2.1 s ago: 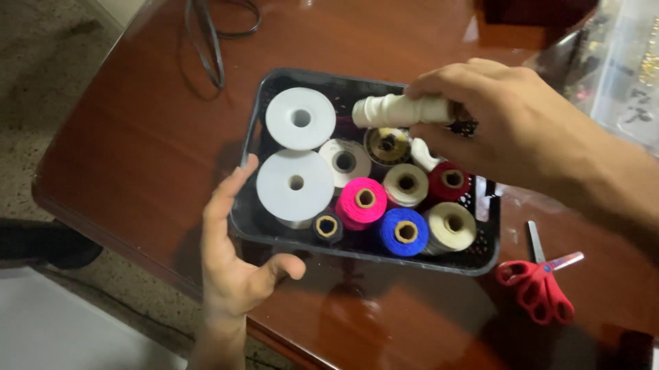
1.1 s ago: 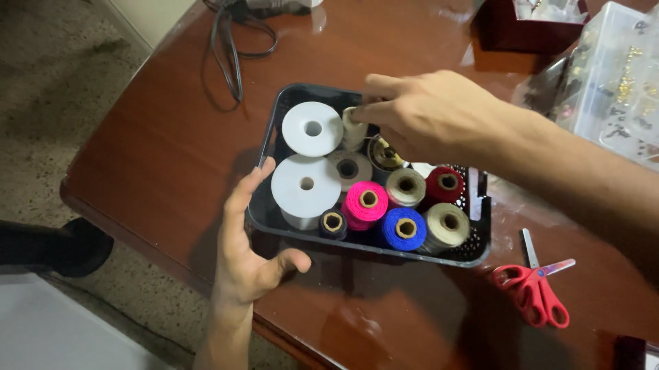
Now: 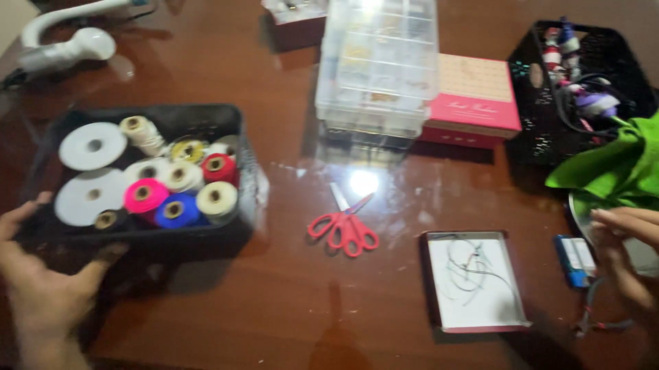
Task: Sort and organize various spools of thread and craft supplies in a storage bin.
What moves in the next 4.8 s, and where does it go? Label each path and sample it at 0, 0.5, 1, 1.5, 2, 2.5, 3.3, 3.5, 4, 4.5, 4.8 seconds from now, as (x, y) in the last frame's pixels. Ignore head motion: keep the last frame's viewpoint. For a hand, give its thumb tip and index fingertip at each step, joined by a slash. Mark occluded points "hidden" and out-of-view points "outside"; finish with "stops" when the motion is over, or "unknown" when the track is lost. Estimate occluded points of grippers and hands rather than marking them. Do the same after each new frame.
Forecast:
black plastic basket of thread spools: (142, 177) (174, 150) (249, 149) (286, 109) (309, 126) (287, 151) stops
bunch of red-handled scissors: (344, 223) (344, 223) (344, 223) (344, 223) (344, 223) (357, 232) (350, 241) (347, 241) (348, 249) (316, 238) (215, 86)
left hand: (121, 242)/(36, 199) (152, 210)/(84, 207) (236, 220)/(225, 212) (302, 180)/(286, 187) (321, 198)/(312, 193) (367, 269)/(371, 246) (358, 277)/(359, 242) (360, 267)/(345, 235) (340, 260)/(337, 243) (329, 253)/(324, 226) (230, 103)/(219, 95)
right hand: (596, 236)/(599, 214) (540, 250)/(542, 228) (498, 259)/(487, 221) (508, 265)/(485, 221) (503, 252)/(486, 230) (509, 242)/(498, 224) (509, 242)/(495, 221) (510, 244)/(495, 220) (501, 242)/(489, 224) (494, 246)/(483, 230) (494, 246)/(482, 226)

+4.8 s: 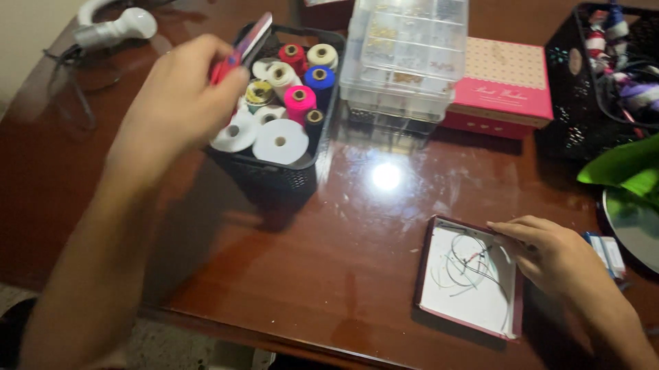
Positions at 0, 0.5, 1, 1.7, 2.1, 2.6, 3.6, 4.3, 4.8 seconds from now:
bunch of red-handled scissors: (231, 62) (257, 80) (263, 99) (263, 100) (266, 101) (272, 102) (287, 103) stops
shallow maroon box with white interior and cord scraps: (470, 277) (471, 281) (474, 280) (472, 281) (470, 282) (463, 283) (372, 171) stops
green cloth: (626, 169) (626, 169) (626, 169) (626, 169) (626, 169) (626, 169) (626, 169) outside outside
left hand: (242, 76)/(233, 70) (256, 72)/(244, 65) (248, 75)/(240, 65) (246, 76)/(248, 67) (249, 83)/(254, 74) (306, 133)/(308, 119) (344, 292)/(360, 240) (346, 278)/(352, 238) (344, 274)/(349, 236)
right hand: (503, 248)/(493, 227) (502, 251)/(490, 227) (500, 251)/(493, 228) (496, 249)/(491, 230) (495, 250)/(490, 231) (495, 250)/(488, 232) (465, 195)/(468, 172) outside unknown

